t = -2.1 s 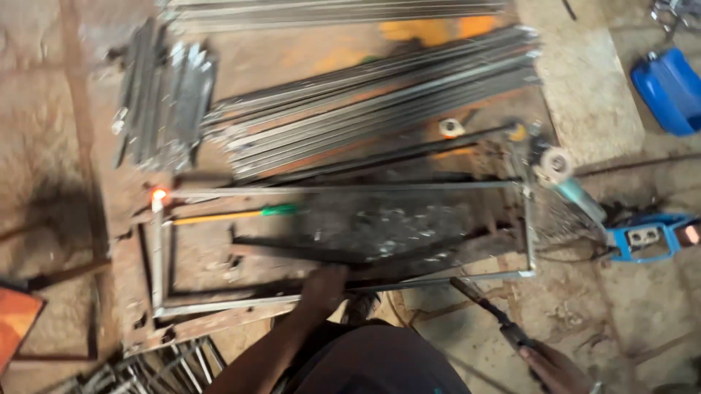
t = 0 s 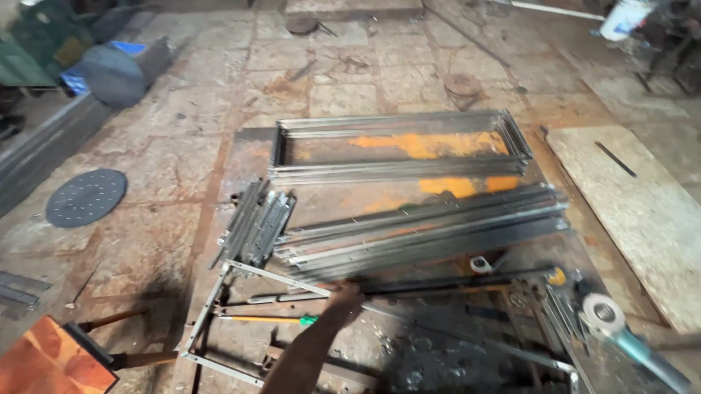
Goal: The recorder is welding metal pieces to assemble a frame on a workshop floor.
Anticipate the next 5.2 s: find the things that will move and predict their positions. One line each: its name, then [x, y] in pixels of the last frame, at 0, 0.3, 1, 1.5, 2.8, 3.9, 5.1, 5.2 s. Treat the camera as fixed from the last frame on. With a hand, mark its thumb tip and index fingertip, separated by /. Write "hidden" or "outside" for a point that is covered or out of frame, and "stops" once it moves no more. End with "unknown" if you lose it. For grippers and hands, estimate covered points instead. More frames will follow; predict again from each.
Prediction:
rectangular metal tube frame: [378, 348] [339, 381] [343, 359] [386, 338] stops
left hand: [364, 308]/[363, 300] [364, 331]/[358, 311] outside outside outside outside outside outside

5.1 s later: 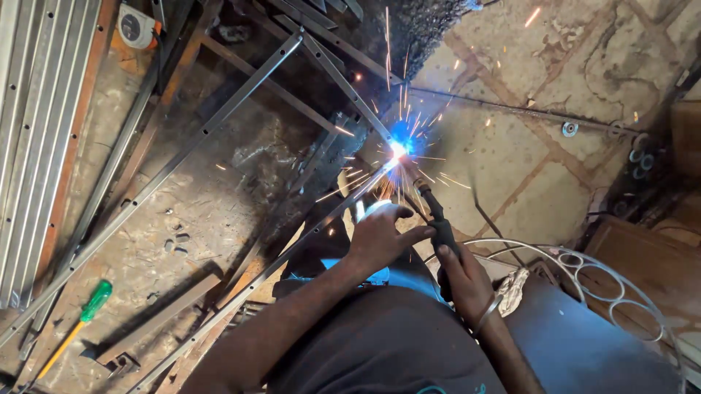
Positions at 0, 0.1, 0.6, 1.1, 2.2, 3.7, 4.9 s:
welding torch: [440, 227] [441, 227] [444, 228] [444, 227] [447, 228] [340, 96] [341, 96]
left hand: [433, 234]/[409, 215] [434, 235]/[409, 215] [435, 236]/[407, 215] [437, 234]/[415, 212] [440, 238]/[415, 218] [327, 95]/[324, 98] [323, 95]/[329, 98]
right hand: [444, 248]/[438, 251] [444, 248]/[438, 251] [446, 248]/[439, 251] [446, 247]/[439, 255] [450, 249]/[442, 257] [345, 127]/[354, 146] [345, 126]/[351, 144]

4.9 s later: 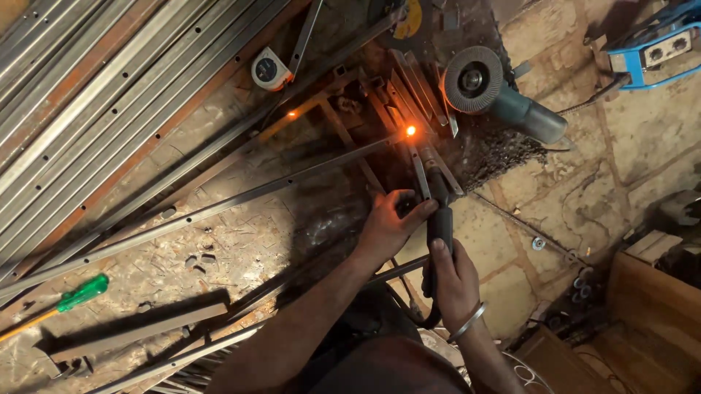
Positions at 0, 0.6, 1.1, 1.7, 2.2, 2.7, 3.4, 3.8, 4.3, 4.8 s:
welding torch: [439, 211] [437, 212] [434, 215] [434, 214] [434, 216] [478, 232] outside outside outside outside
left hand: [431, 209]/[409, 198] [431, 207]/[412, 199] [427, 210]/[410, 198] [426, 209]/[408, 197] [426, 210]/[409, 197] [419, 208]/[407, 200] outside outside outside outside
right hand: [439, 239]/[429, 251] [438, 240]/[431, 255] [435, 243]/[428, 256] [435, 241]/[428, 257] [434, 243]/[427, 255] [476, 265]/[465, 274] outside outside outside outside

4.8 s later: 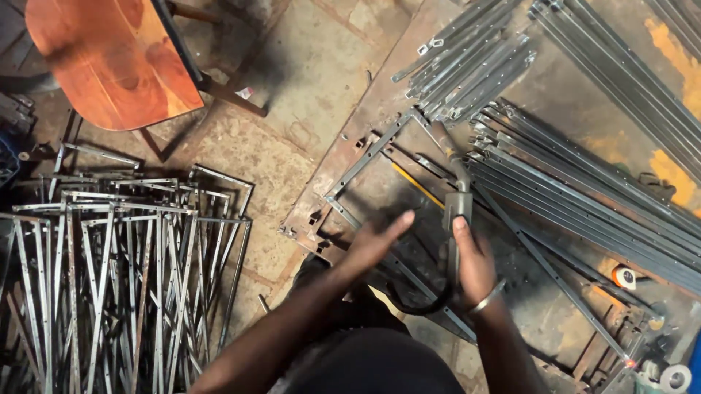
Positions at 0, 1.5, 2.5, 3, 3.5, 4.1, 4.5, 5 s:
rectangular metal tube frame: [476, 279] [476, 279] [476, 279] [476, 279] [476, 279] [476, 247] [488, 267] [549, 301]
welding torch: [459, 199] [457, 192] [462, 195] [460, 200] [544, 315] outside outside outside
left hand: [408, 218]/[400, 213] [443, 194]/[421, 195] [447, 197]/[421, 196] [444, 199]/[426, 200] [479, 266]/[464, 239] [436, 307]/[443, 297] [442, 306]/[442, 294] [533, 334]/[533, 312]
right hand: [459, 222]/[443, 234] [457, 209]/[444, 221] [461, 212]/[450, 216] [458, 213]/[449, 223] [542, 354]/[536, 350] outside outside outside

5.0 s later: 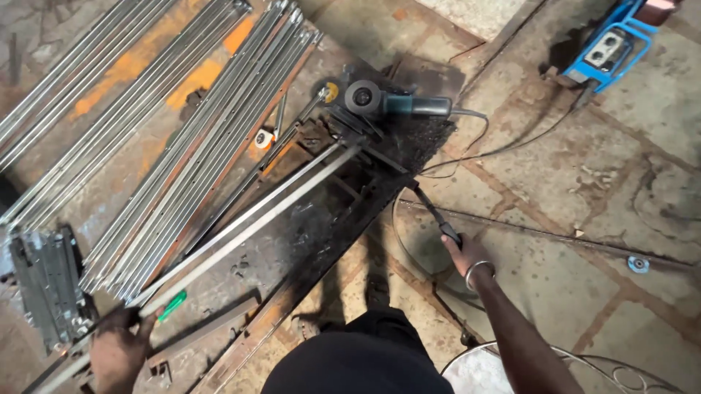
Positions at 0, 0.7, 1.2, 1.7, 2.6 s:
rectangular metal tube frame: [219, 250] [120, 297] [135, 293] [2, 178] [19, 162]
welding torch: [446, 228] [395, 257] hidden hidden hidden
left hand: [160, 314]/[141, 316] [103, 307]/[71, 310] [197, 343]/[182, 337] [125, 276]/[107, 280] [113, 261]/[92, 275]
right hand: [443, 237]/[454, 241] [181, 290]/[185, 261] [74, 308]/[115, 290] [0, 164]/[13, 138] [51, 174]/[37, 160]

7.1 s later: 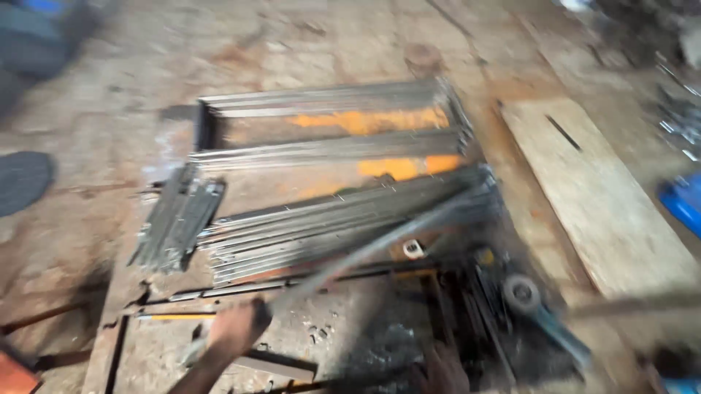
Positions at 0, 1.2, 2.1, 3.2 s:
long square metal tube: [367, 250] [354, 323] [300, 348] [277, 357]
long square metal tube: [370, 244] [351, 322] [335, 299] [285, 271]
left hand: [270, 318]/[261, 307] outside [205, 359]/[218, 353] [148, 298]/[153, 299]
right hand: [417, 367]/[428, 337] [412, 330]/[409, 303] [411, 297]/[418, 299] [326, 268]/[328, 266]

